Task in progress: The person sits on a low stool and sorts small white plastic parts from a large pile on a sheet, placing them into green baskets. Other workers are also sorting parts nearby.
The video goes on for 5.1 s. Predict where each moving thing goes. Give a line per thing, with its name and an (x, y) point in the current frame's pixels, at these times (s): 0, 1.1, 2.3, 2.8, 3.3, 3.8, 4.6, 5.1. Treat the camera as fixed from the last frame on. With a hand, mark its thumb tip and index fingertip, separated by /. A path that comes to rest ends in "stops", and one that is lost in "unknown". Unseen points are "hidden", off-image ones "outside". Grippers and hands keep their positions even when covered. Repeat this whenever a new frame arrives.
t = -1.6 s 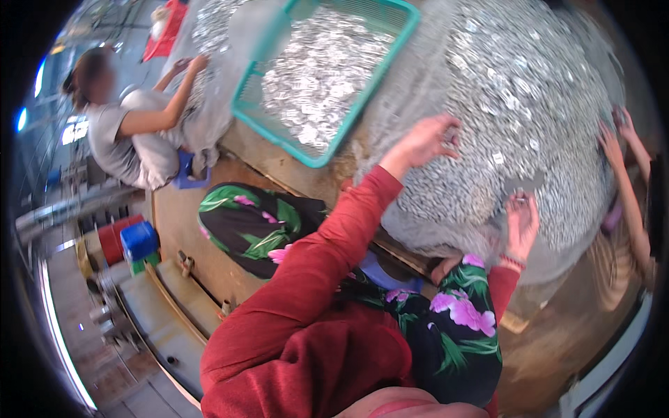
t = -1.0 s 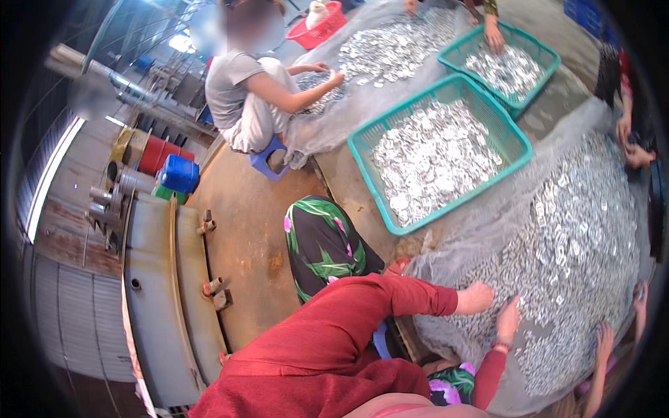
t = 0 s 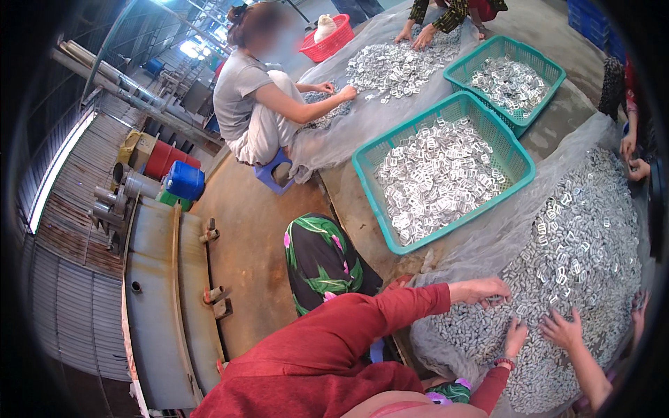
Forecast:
handful of silvery-white buckle parts: (516, 325) hidden (526, 340) (502, 304) hidden hidden hidden hidden
handful of silvery-white buckle parts: hidden hidden hidden hidden hidden hidden (499, 328) (521, 357)
left hand: (513, 296)/(510, 303) (530, 295)/(524, 295) (509, 312)/(515, 320) (512, 279)/(520, 292) (512, 229)/(516, 220) (525, 320)/(531, 320) (495, 296)/(505, 289) (517, 300)/(514, 300)
right hand: (517, 322)/(520, 326) (488, 320)/(498, 315) (532, 336)/(536, 328) (539, 333)/(540, 321) (495, 320)/(505, 314) (520, 344)/(514, 354) (498, 327)/(498, 322) (533, 352)/(528, 349)

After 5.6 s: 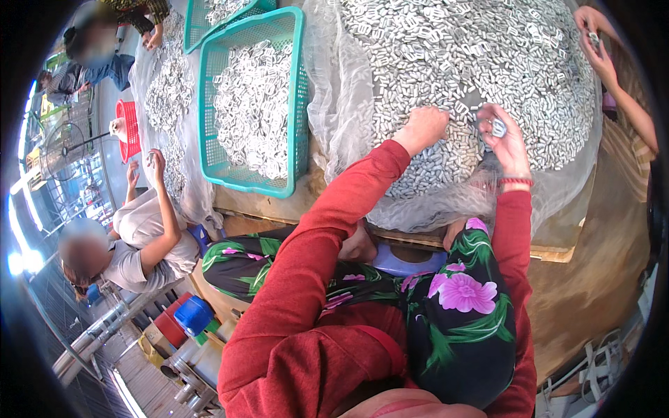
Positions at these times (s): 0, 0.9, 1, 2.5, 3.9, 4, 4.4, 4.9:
handful of silvery-white buckle parts: (497, 127) (451, 138) (451, 135) hidden (474, 136) (467, 142) (472, 143) (454, 151)
left hand: (449, 136)/(440, 121) (404, 135)/(393, 126) (405, 131)/(395, 122) (439, 75)/(445, 67) (454, 140)/(448, 133) (454, 150)/(447, 146) (443, 126)/(444, 114) (441, 127)/(446, 113)
right hand: (497, 106)/(484, 107) (444, 143)/(449, 136) (445, 141)/(451, 136) (447, 146)/(446, 142) (472, 125)/(470, 109) (466, 131)/(464, 117) (461, 132)/(457, 123) (449, 138)/(447, 128)

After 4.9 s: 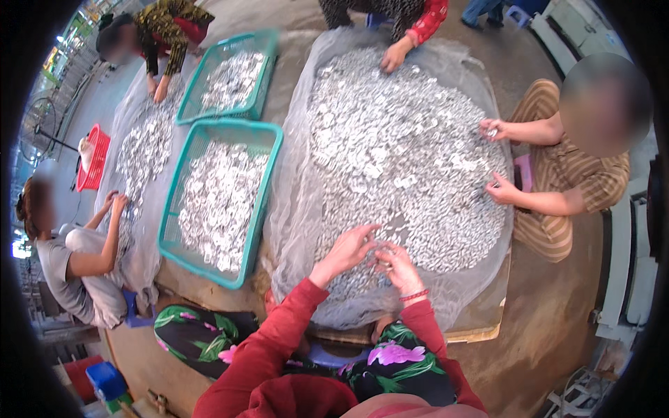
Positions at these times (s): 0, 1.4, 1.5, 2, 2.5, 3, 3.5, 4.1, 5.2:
handful of silvery-white buckle parts: (384, 261) (230, 197) hidden hidden hidden hidden hidden hidden hidden
handful of silvery-white buckle parts: hidden hidden hidden hidden hidden (364, 221) (384, 216) (394, 258) (377, 245)
left hand: (374, 242)/(379, 232) (219, 182)/(228, 179) (189, 178)/(191, 174) (336, 177)/(320, 165) (346, 204)/(339, 194) (368, 226)/(364, 216) (365, 233)/(367, 215) (357, 250)/(357, 238) (335, 246)/(347, 237)
right hand: (380, 251)/(378, 244) (422, 200)/(430, 183) (411, 194)/(425, 169) (382, 215)/(395, 195) (362, 240)/(373, 217) (366, 236)/(369, 214) (382, 227)/(375, 221) (391, 256)/(393, 249) (369, 249)/(375, 244)

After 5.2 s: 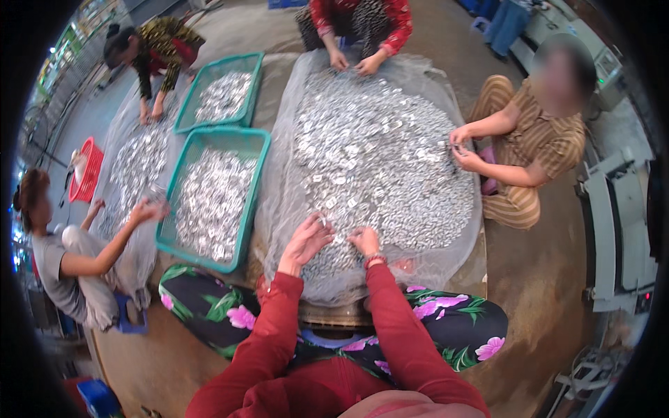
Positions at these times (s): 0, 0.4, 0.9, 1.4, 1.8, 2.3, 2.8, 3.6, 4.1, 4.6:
handful of silvery-white buckle parts: (355, 235) (383, 245) (357, 230) (374, 236) (358, 218) (363, 235) (329, 241) hidden hidden hidden
left hand: (314, 221)/(325, 215) (341, 228)/(331, 223) (331, 226)/(325, 224) (339, 223)/(334, 222) (323, 210)/(328, 214) (337, 234)/(341, 225) (323, 224)/(339, 226) (258, 194)/(271, 186) (348, 222)/(346, 206) (328, 223)/(327, 214)
right hand: (348, 238)/(353, 235) (388, 231)/(384, 229) (349, 234)/(355, 224) (375, 228)/(377, 227) (358, 211)/(361, 206) (362, 225)/(363, 226) (366, 216)/(364, 206) (360, 235)/(364, 226) (363, 209)/(365, 205) (344, 228)/(348, 220)

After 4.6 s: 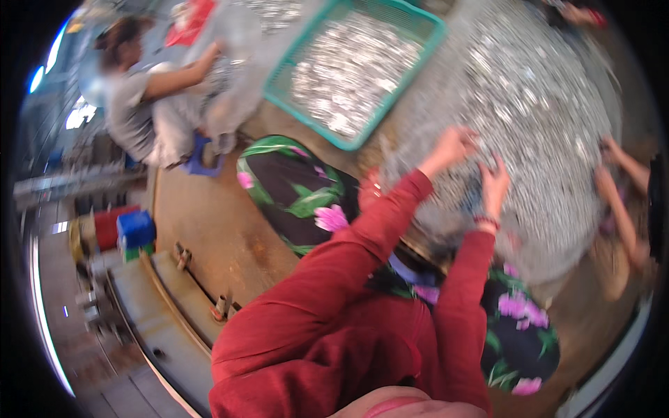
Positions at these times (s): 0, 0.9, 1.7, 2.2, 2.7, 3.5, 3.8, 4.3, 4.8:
handful of silvery-white buckle parts: hidden (481, 176) (489, 167) (524, 187) (512, 163) (491, 163) (467, 170) (387, 65) hidden
left hand: (471, 150)/(473, 141) (482, 152)/(473, 147) (465, 157)/(462, 159) (469, 144)/(462, 134) (476, 140)/(479, 148) (486, 154)/(488, 156) (468, 154)/(480, 158) (383, 63)/(413, 47) (486, 133)/(476, 105)
right hand: (482, 164)/(487, 157) (472, 174)/(479, 172) (485, 166)/(492, 165) (530, 180)/(533, 173) (518, 163)/(522, 148) (499, 156)/(495, 150) (506, 159)/(500, 145) (537, 158)/(532, 144) (521, 157)/(530, 148)

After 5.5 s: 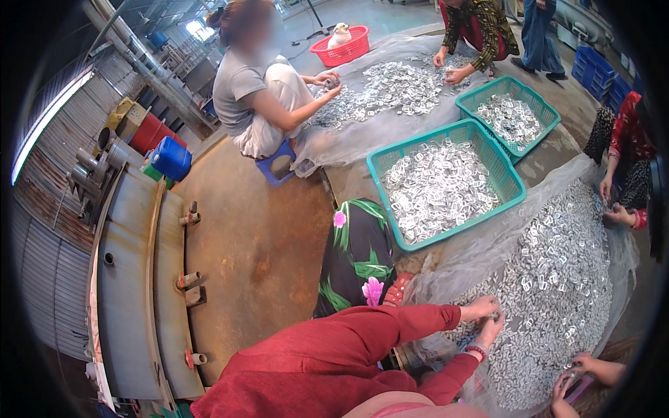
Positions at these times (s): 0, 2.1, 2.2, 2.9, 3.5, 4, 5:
handful of silvery-white buckle parts: (495, 316) (500, 322) (502, 322) (495, 317) (499, 300) (494, 310) (500, 332)
left hand: (495, 307)/(496, 303) (501, 315)/(504, 308) (500, 316)/(504, 310) (501, 312)/(501, 310) (502, 296)/(507, 295) (494, 308)/(490, 304) (506, 294)/(506, 302)
right hand: (489, 312)/(497, 306) (499, 319)/(505, 312) (500, 320)/(506, 312) (502, 314)/(506, 306) (502, 308)/(507, 298) (505, 310)/(504, 305) (509, 327)/(511, 322)

